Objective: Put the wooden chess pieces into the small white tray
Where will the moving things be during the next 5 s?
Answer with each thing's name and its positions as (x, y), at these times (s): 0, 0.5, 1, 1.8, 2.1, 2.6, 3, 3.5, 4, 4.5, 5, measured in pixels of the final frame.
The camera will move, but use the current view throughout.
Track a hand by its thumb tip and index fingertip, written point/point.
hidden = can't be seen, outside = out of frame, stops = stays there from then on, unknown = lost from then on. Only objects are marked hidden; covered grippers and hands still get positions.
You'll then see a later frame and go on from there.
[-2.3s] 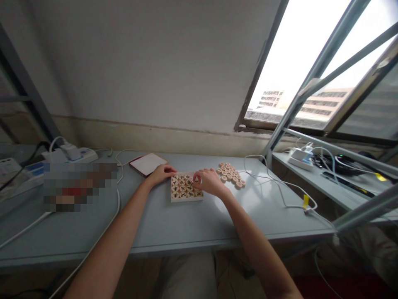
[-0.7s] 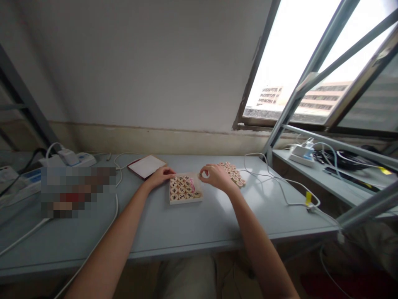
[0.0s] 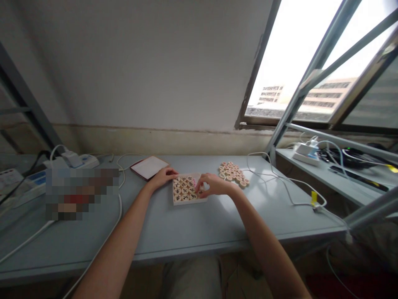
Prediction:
round wooden chess piece: (198, 193) (206, 177) hidden hidden hidden hidden hidden hidden hidden hidden hidden
round wooden chess piece: hidden hidden hidden (204, 170) (217, 168) hidden hidden hidden hidden hidden hidden
round wooden chess piece: hidden hidden hidden hidden hidden (191, 186) (191, 185) (204, 175) hidden hidden hidden
round wooden chess piece: hidden hidden hidden hidden hidden hidden hidden hidden hidden (192, 186) (220, 170)
right hand: (200, 196)/(197, 191) (207, 181)/(206, 177) (202, 180)/(201, 176) (204, 173)/(205, 169) (217, 169)/(216, 165) (196, 189)/(191, 187) (193, 190)/(189, 185) (204, 178)/(205, 175) (194, 197)/(189, 191) (196, 189)/(192, 185) (219, 173)/(219, 170)

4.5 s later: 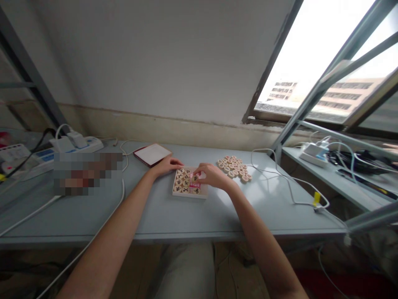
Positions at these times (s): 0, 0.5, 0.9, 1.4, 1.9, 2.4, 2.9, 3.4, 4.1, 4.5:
round wooden chess piece: (195, 176) (224, 163) hidden hidden hidden hidden hidden hidden hidden hidden
round wooden chess piece: hidden (196, 191) (196, 190) (204, 178) (219, 168) hidden hidden hidden hidden hidden
round wooden chess piece: hidden hidden hidden hidden hidden (189, 175) (209, 164) hidden hidden hidden
round wooden chess piece: hidden hidden hidden hidden hidden hidden hidden (186, 179) (214, 164) hidden
right hand: (198, 180)/(194, 175) (223, 166)/(223, 163) (198, 192)/(194, 186) (205, 181)/(203, 176) (219, 172)/(218, 168) (192, 179)/(188, 174) (209, 165)/(209, 161) (190, 186)/(184, 177) (215, 169)/(213, 163) (190, 189)/(187, 182)

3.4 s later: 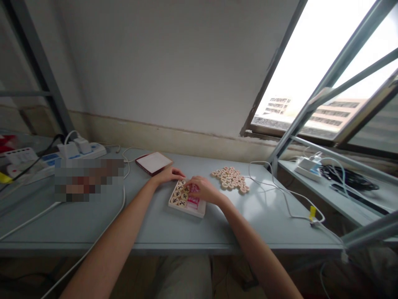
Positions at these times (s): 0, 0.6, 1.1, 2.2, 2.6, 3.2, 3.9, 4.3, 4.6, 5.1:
round wooden chess piece: (186, 189) (213, 175) hidden hidden hidden hidden hidden hidden hidden hidden
round wooden chess piece: hidden (182, 204) (182, 204) (190, 197) (219, 186) hidden hidden hidden hidden hidden
round wooden chess piece: hidden hidden hidden hidden (180, 185) (183, 181) (196, 175) hidden hidden hidden
right hand: (190, 195)/(185, 187) (214, 180)/(213, 174) (190, 199)/(187, 191) (194, 200)/(190, 193) (222, 190)/(221, 184) (187, 189)/(182, 179) (197, 179)/(197, 173) (190, 190)/(187, 182) (184, 194)/(182, 185) (206, 181)/(202, 176)

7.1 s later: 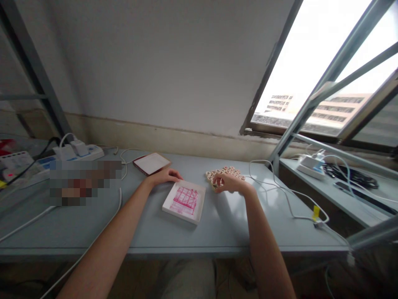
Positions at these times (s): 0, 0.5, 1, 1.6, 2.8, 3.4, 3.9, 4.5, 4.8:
small white tray: (184, 202) (184, 201) (186, 201) (185, 191) stops
folded pink-printed chessboard sheet: (185, 200) (185, 200) (187, 202) (219, 208) (187, 184) (190, 189) (187, 191) (193, 197) (193, 197)
left hand: (180, 181)/(182, 180) (180, 181)/(182, 181) (180, 182)/(182, 181) (178, 175)/(179, 174) (186, 171)/(184, 175) (189, 183)/(187, 179) (183, 184)/(182, 180) (184, 183)/(188, 174) (182, 182)/(185, 176)
right hand: (217, 191)/(215, 184) (193, 194)/(191, 188) (191, 199)/(190, 194) (224, 195)/(219, 183) (195, 188)/(196, 179) (194, 182)/(196, 182) (195, 187)/(193, 177) (203, 179)/(204, 177) (213, 186)/(213, 179)

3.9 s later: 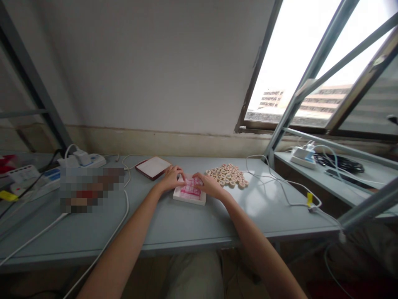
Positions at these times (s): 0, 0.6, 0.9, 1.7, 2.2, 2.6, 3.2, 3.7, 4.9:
small white tray: (190, 192) (190, 191) (191, 190) (192, 193) (194, 199) stops
folded pink-printed chessboard sheet: (190, 188) (197, 195) stops
round wooden chess piece: hidden hidden (213, 179) (212, 179) (190, 182) hidden hidden hidden hidden
round wooden chess piece: hidden hidden hidden hidden hidden hidden (210, 175) (209, 175) (191, 185)
left hand: (185, 184)/(184, 180) (186, 184)/(189, 174) (184, 182)/(187, 176) (185, 176)/(185, 178) (190, 179)/(190, 182) (191, 186)/(190, 183) (191, 186)/(191, 183) (190, 187)/(192, 182) (193, 187)/(190, 184)
right hand: (197, 186)/(194, 177) (204, 178)/(204, 175) (214, 184)/(213, 177) (213, 184)/(212, 180) (194, 183)/(190, 180) (211, 179)/(211, 175) (210, 178)/(209, 174) stops

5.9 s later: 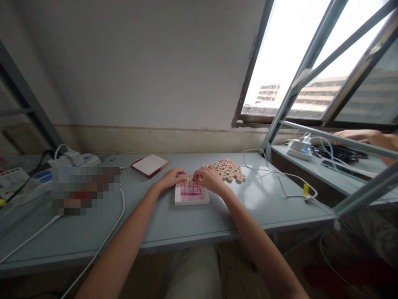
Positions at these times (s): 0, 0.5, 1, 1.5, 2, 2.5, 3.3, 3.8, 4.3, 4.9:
round wooden chess piece: hidden hidden (206, 170) (202, 177) stops
round wooden chess piece: hidden hidden hidden hidden hidden hidden hidden (210, 170) (198, 171) (189, 184)
left hand: (187, 179)/(187, 177) (187, 177)/(186, 174) (195, 180)/(191, 175) (195, 180)/(192, 176) (191, 175)/(189, 176) (190, 175)/(189, 176) (187, 185)/(190, 173) (187, 183)/(191, 175) (188, 178)/(191, 176) (191, 184)/(192, 176)
right hand: (196, 181)/(194, 180) (205, 174)/(203, 166) (205, 168)/(206, 169) (202, 181)/(201, 175) (214, 177)/(215, 172) (215, 179)/(215, 174) (212, 170)/(213, 168) (213, 171)/(211, 171) (200, 175)/(198, 170) (205, 174)/(205, 171)

